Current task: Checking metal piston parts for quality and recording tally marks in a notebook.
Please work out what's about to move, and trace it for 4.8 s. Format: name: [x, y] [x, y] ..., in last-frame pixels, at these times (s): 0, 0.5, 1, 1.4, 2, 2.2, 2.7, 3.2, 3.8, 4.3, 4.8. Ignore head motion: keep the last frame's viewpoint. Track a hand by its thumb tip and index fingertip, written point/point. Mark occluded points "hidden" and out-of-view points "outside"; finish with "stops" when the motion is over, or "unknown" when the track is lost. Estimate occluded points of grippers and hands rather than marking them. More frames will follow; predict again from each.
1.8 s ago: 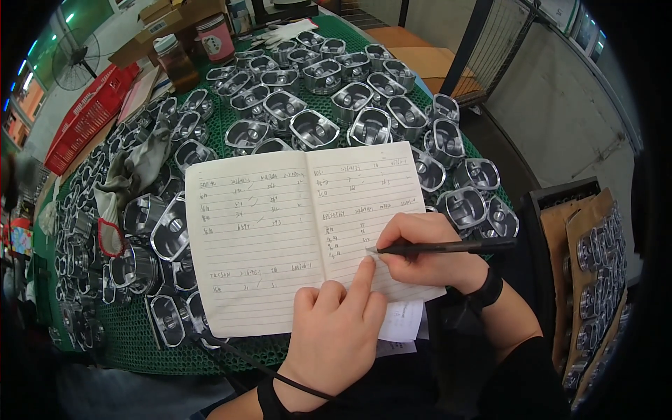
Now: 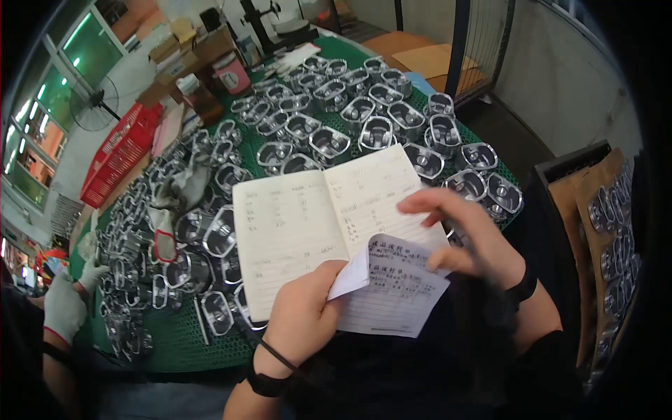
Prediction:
green and white notebook: [336, 229] [343, 233] [393, 210] [376, 253] [183, 304] [159, 252] [155, 199] [150, 153] [161, 121] stops
black pen: [470, 252] [418, 203] [464, 189] [497, 255] [292, 305] [330, 250] [243, 171] [212, 143] [192, 130] [166, 132] [170, 117]
white paper slips: [391, 286] [400, 182] hidden hidden hidden hidden hidden hidden hidden hidden hidden
left hand: [343, 291]/[352, 269] [270, 313]/[237, 286] [380, 272]/[395, 237] [343, 324]/[358, 293] [199, 347]/[186, 313] [157, 304]/[147, 275] [148, 246]/[153, 229] [144, 172]/[142, 170] [172, 131]/[190, 136] [167, 129]/[173, 137] [143, 141]/[146, 129]
right hand: [420, 259]/[412, 204] [422, 187]/[427, 152] [440, 183]/[423, 180] [457, 260]/[435, 230] [208, 328]/[207, 293] [258, 267]/[248, 247] [187, 199]/[193, 203] [180, 140]/[190, 145] [187, 116]/[190, 115] [167, 179]/[171, 172] [125, 190]/[130, 190]

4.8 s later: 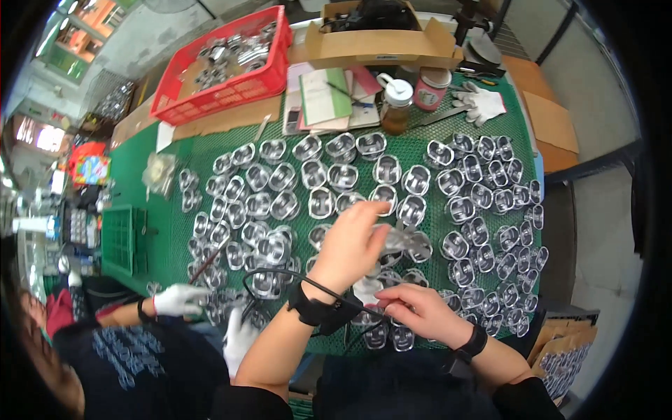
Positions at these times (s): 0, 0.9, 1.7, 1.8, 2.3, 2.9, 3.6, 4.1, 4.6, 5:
left hand: [384, 229]/[385, 207] outside outside/[373, 402] [367, 408]/[358, 388] outside outside [436, 369]/[432, 367] [395, 320]/[390, 309] [358, 231]/[357, 235] [410, 358]/[412, 333]
right hand: [388, 310]/[378, 296] [380, 328]/[372, 320] [388, 397]/[394, 387] [366, 419]/[366, 418] outside [361, 397]/[350, 390] [393, 345]/[387, 340] [412, 362]/[410, 353] [451, 348]/[450, 343] [415, 354]/[427, 334]

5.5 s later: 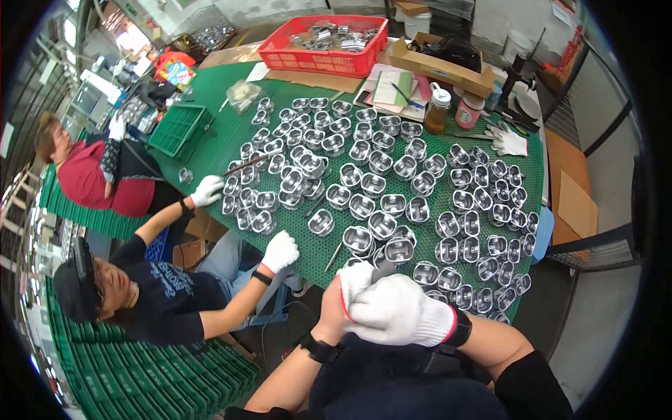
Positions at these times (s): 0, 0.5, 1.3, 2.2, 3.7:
left hand: [364, 275]/[366, 262] [386, 257]/[410, 256] [381, 251]/[356, 252] [360, 294]/[353, 290] [324, 260]/[316, 258]
right hand: [353, 329]/[366, 318] [367, 343]/[367, 334] [344, 291]/[347, 271] [374, 321]/[370, 320] [406, 326]/[410, 329]

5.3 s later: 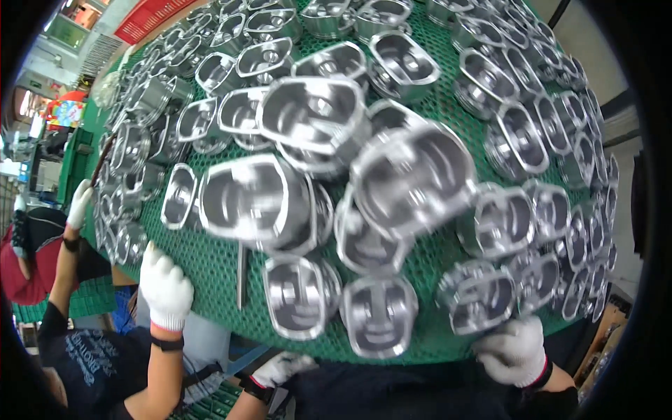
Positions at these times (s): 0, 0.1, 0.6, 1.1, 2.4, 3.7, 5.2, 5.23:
thin metal scraper: [243, 271] [243, 271] [245, 247] [268, 342] [371, 416] [404, 412] [360, 419] [363, 419]
silver metal piston: [300, 296] [300, 296] [300, 296] [300, 296] outside outside outside outside
left hand: [266, 343]/[271, 348] [296, 359]/[302, 360] [248, 274]/[216, 252] [260, 369]/[271, 351] outside/[281, 367] outside/[327, 405] [248, 398]/[314, 387] [246, 401]/[316, 386]
right hand: [485, 360]/[483, 352] [479, 356]/[481, 349] [449, 392]/[443, 391] [350, 397]/[341, 358] [358, 416]/[339, 412] [395, 399]/[372, 408] outside/[357, 416] outside/[357, 415]

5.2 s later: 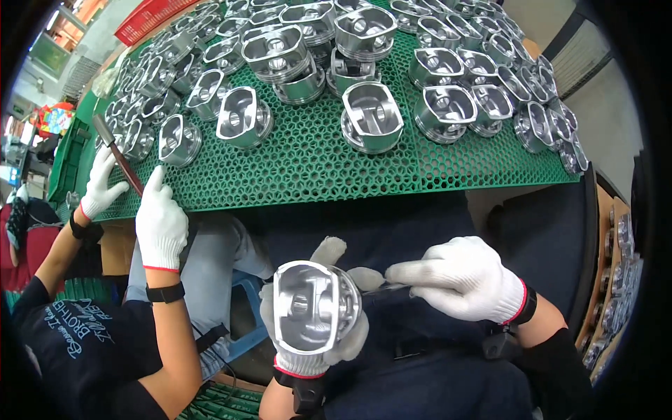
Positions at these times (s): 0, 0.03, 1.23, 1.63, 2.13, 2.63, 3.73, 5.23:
thin metal scraper: [399, 286] [403, 284] [428, 262] [441, 236] [454, 205] [464, 178] [478, 174] [428, 266]
silver metal piston: [315, 308] [320, 308] [347, 289] [384, 275] [289, 244] [176, 197] [119, 151] hidden
left hand: [255, 284]/[334, 243] [254, 286]/[336, 242] [251, 330]/[323, 224] [415, 306]/[347, 239] [317, 259]/[240, 206] [153, 204]/[157, 190] [132, 157]/[118, 148] [311, 196]/[302, 167]
right hand: [416, 292]/[394, 277] [415, 289]/[395, 275] [444, 269]/[426, 254] [409, 303]/[391, 263] [413, 259]/[396, 243] [443, 195]/[425, 188] [459, 191]/[444, 186] [426, 276]/[412, 264]

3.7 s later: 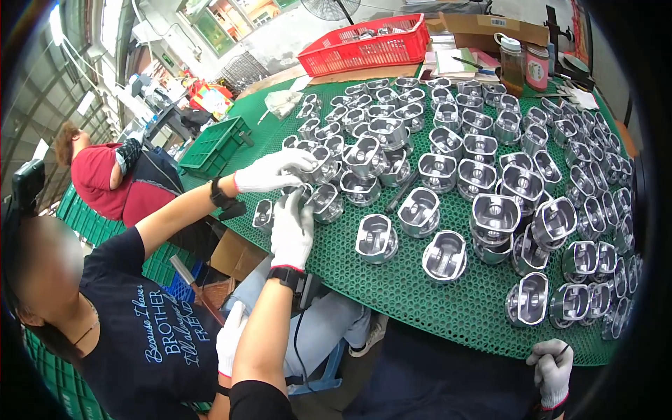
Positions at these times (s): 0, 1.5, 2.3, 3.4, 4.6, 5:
thin metal scraper: [563, 351] [499, 409] [508, 411] outside [493, 403] [489, 401]
silver metal piston: hidden [470, 344] [474, 341] [481, 417] [463, 382] [444, 398]
left hand: [310, 209]/[298, 193] [464, 341]/[470, 318] unknown
right hand: [545, 359]/[539, 352] [494, 414]/[492, 405] [482, 354]/[491, 341] [498, 412]/outside [504, 407]/[498, 398] [500, 404]/[496, 394]

